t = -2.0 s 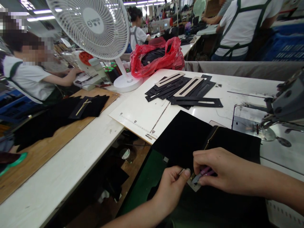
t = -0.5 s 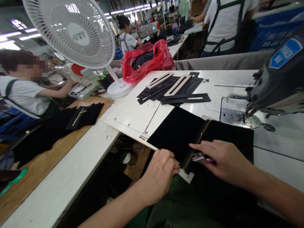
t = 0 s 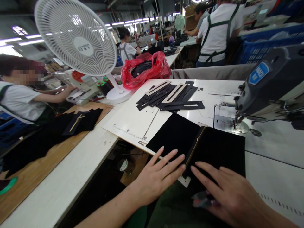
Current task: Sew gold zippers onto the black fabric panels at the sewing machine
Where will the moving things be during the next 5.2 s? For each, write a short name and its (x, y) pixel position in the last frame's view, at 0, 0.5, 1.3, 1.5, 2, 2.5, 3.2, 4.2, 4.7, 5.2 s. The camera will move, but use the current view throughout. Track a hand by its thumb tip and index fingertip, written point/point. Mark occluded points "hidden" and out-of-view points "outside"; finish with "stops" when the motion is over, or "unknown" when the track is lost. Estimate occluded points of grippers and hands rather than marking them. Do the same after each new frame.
black fabric panel with gold zipper: (196, 147) (221, 179) (206, 178) (206, 178) (206, 178) (205, 179) (212, 179) (262, 203) hidden outside
purple-handled thread snips: (203, 200) (237, 125) (205, 149) (205, 149) (205, 150) (206, 150) hidden outside hidden outside
left hand: (173, 179)/(184, 168) (204, 147)/(196, 154) (192, 145)/(195, 149) (190, 145)/(193, 148) (190, 145)/(194, 147) (193, 143)/(196, 147) (197, 146)/(200, 148) (235, 163)/(230, 161) outside (266, 188)/(269, 183)
right hand: (205, 185)/(192, 167) (229, 135)/(226, 137) (209, 155)/(205, 137) (209, 154)/(205, 137) (209, 156)/(206, 136) (209, 155)/(206, 137) (216, 157)/(202, 143) (273, 162)/(269, 168) unknown

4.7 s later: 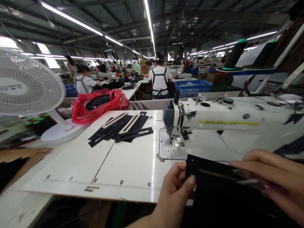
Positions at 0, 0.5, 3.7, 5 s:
black fabric panel with gold zipper: (228, 193) (211, 196) (194, 153) (194, 152)
purple-handled thread snips: (259, 184) (203, 158) hidden hidden
left hand: (197, 176)/(196, 170) (183, 182)/(185, 177) (172, 145)/(174, 143) (172, 146)/(173, 146)
right hand: (254, 179)/(242, 167) (198, 159)/(200, 153) unknown

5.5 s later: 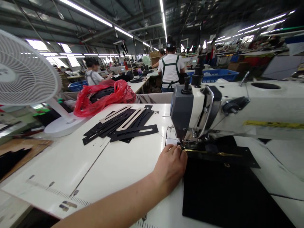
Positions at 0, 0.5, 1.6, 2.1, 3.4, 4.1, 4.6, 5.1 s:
black fabric panel with gold zipper: (219, 168) (215, 168) (205, 170) (205, 173) (206, 174) stops

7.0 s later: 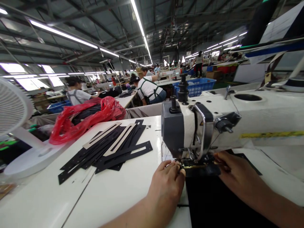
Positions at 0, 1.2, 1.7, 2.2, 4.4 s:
black fabric panel with gold zipper: (211, 184) (206, 189) (208, 190) (211, 192) (213, 192)

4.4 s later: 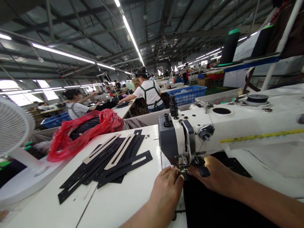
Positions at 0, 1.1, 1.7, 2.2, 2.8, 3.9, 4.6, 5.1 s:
black fabric panel with gold zipper: (209, 193) (213, 188) (211, 187) (210, 186) (210, 186) (226, 179) (222, 174) (220, 173)
purple-handled thread snips: hidden (220, 160) (218, 159) (217, 160) (218, 162) (197, 203) (199, 201) (196, 200)
left hand: (183, 177)/(184, 178) (182, 178)/(182, 177) (181, 177)/(183, 177) (182, 176)/(182, 179) (182, 179)/(184, 179) (175, 173)/(178, 174) (182, 183)/(182, 181) (182, 181)/(182, 181)
right hand: (191, 168)/(189, 173) (209, 154)/(205, 157) (209, 156)/(204, 159) (210, 156)/(206, 161) (211, 156)/(205, 159) (192, 187)/(187, 179) (196, 184)/(188, 181) (197, 182)/(184, 174)

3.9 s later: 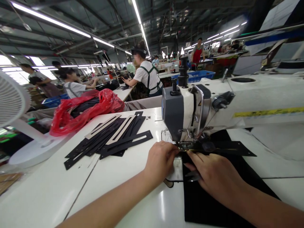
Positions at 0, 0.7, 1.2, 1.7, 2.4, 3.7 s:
black fabric panel with gold zipper: (228, 158) (225, 153) (223, 152) (222, 152) (223, 153) (226, 157)
purple-handled thread snips: (195, 177) (198, 175) (195, 174) (195, 174) (195, 173) (196, 165)
left hand: (176, 151)/(178, 152) (182, 159)/(182, 158) (182, 158)/(181, 158) (182, 157)/(181, 157) (182, 157)/(182, 155) (177, 150)/(177, 153)
right hand: (192, 163)/(187, 157) (197, 160)/(188, 158) (198, 159)/(184, 152) (199, 159)/(184, 153) (197, 158)/(183, 150) (192, 157)/(187, 153)

